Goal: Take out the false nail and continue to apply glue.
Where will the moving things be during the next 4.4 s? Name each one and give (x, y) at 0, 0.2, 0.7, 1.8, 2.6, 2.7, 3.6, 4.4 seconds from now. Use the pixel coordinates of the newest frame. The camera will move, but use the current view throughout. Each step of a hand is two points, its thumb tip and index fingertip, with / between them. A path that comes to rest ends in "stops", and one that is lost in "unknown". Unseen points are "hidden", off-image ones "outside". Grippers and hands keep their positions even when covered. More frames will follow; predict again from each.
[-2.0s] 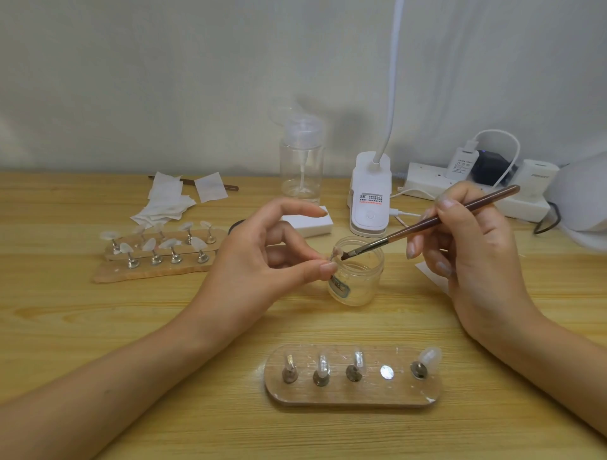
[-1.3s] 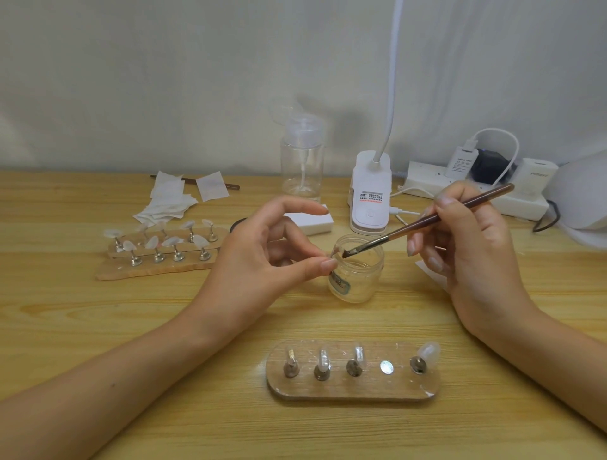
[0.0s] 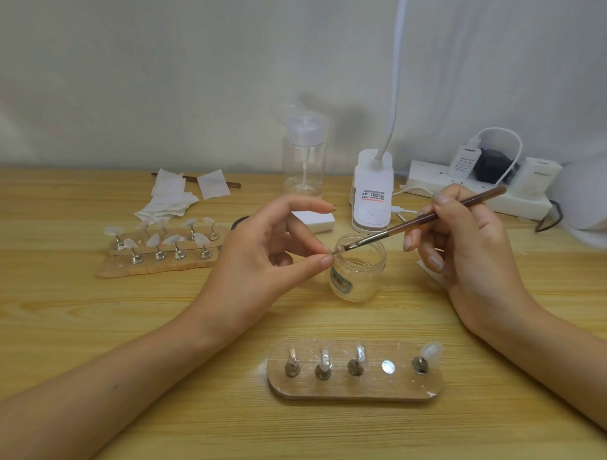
false nail on metal holder: (337, 250) (336, 252) (336, 254) (427, 385) hidden hidden (394, 365) (394, 365)
false nail on metal holder: (426, 359) (426, 359) (426, 359) (426, 359) (427, 360) (424, 357) (390, 220) (331, 245)
left hand: (332, 257)/(331, 206) (333, 260)/(330, 207) (341, 260)/(330, 204) (426, 376)/(477, 278) (423, 361)/(488, 259) (409, 367)/(458, 266) (402, 213)/(402, 78) (333, 248)/(318, 179)

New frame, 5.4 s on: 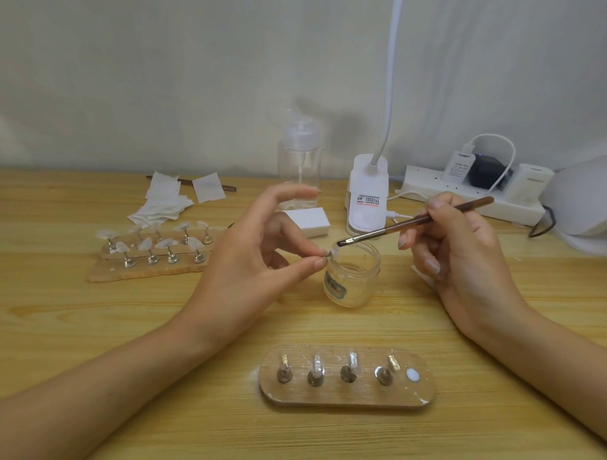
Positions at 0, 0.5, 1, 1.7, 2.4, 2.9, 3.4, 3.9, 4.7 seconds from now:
left hand: (328, 257)/(319, 189) (331, 261)/(323, 195) (329, 258)/(320, 195) (330, 256)/(323, 196) (333, 265)/(325, 203) (335, 266)/(326, 203) stops

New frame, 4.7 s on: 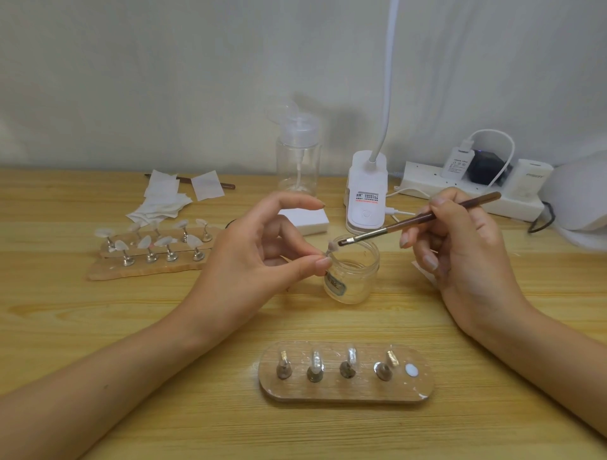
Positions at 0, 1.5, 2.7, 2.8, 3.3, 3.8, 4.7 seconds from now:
brown-handled nail brush: (419, 219) (420, 221) (414, 222) (417, 218) (413, 221) (406, 220) (412, 219)
right hand: (430, 195)/(432, 216) (433, 197)/(432, 216) (425, 193)/(426, 216) (431, 192)/(430, 214) (423, 191)/(424, 214) stops

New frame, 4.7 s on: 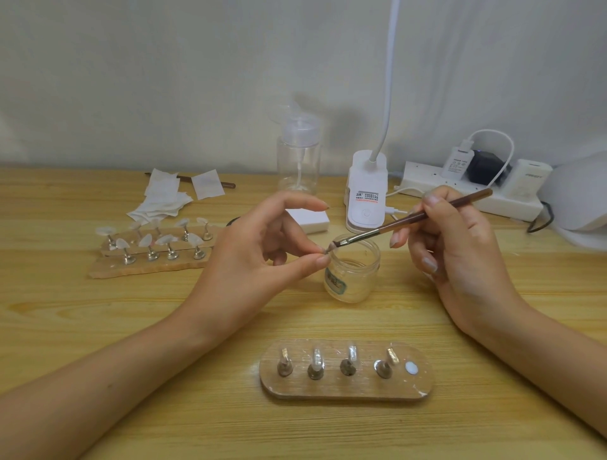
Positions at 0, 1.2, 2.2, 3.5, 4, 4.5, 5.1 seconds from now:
brown-handled nail brush: (413, 218) (426, 214) (425, 216) (416, 221) (418, 218) (415, 216) (412, 214)
right hand: (425, 192)/(421, 215) (439, 187)/(436, 210) (438, 192)/(434, 214) (428, 194)/(422, 216) (431, 191)/(425, 213) (430, 189)/(425, 211) (426, 186)/(421, 208)

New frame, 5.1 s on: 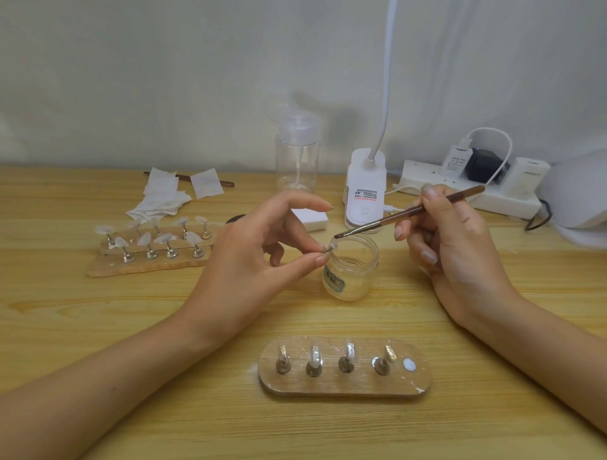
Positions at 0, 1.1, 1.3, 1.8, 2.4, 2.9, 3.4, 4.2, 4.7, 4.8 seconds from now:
false nail on metal holder: (331, 246) (329, 247) (329, 248) (330, 245) (330, 246) (328, 245) (330, 202) (328, 243) stops
left hand: (330, 253)/(331, 206) (329, 254)/(327, 204) (330, 255)/(326, 204) (332, 254)/(326, 203) (335, 256)/(327, 205) (331, 252)/(326, 202) (327, 207)/(318, 136) (322, 241)/(325, 177) (323, 248)/(325, 188) (323, 247)/(325, 187)
right hand: (424, 184)/(419, 206) (420, 190)/(414, 210) (423, 188)/(417, 210) (431, 187)/(426, 209) (431, 187)/(426, 209) (424, 191)/(419, 210) (430, 183)/(423, 199) (430, 182)/(430, 202) (412, 196)/(417, 212) (410, 196)/(414, 215)

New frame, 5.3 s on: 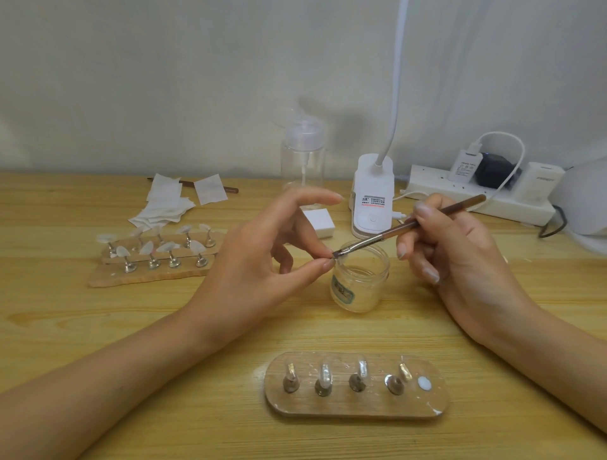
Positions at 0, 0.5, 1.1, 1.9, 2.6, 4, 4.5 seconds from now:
brown-handled nail brush: (410, 226) (420, 226) (422, 223) (427, 218) (419, 224) (427, 224) (430, 220)
left hand: (332, 256)/(336, 197) (332, 258)/(334, 201) (331, 258)/(335, 202) (331, 257)/(336, 202) (335, 260)/(339, 203) (338, 261)/(343, 211) (338, 265)/(344, 214)
right hand: (422, 203)/(425, 222) (424, 202)/(433, 221) (425, 203)/(430, 219) (433, 199)/(437, 217) (421, 202)/(429, 220) (426, 202)/(436, 219) (436, 198)/(442, 217)

